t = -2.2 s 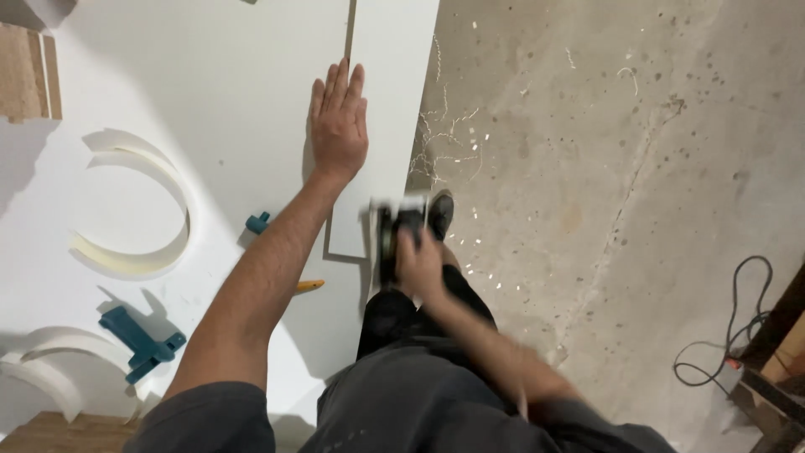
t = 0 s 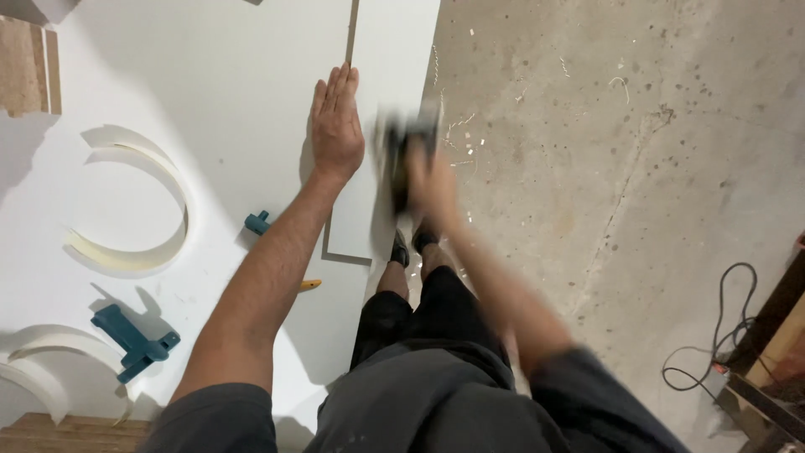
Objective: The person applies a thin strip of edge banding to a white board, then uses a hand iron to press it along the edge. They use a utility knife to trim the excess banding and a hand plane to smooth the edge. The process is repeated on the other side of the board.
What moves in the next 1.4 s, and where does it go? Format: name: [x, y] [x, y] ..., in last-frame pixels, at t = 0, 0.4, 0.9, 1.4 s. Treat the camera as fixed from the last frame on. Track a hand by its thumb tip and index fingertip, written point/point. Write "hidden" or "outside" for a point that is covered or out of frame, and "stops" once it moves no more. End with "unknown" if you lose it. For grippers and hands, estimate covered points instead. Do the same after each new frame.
black hand sanding block: [409, 161] [410, 143] [394, 254] [401, 195]
right hand: [418, 136]/[416, 157] [425, 140]/[422, 139] [396, 244]/[404, 235] [409, 184]/[415, 184]

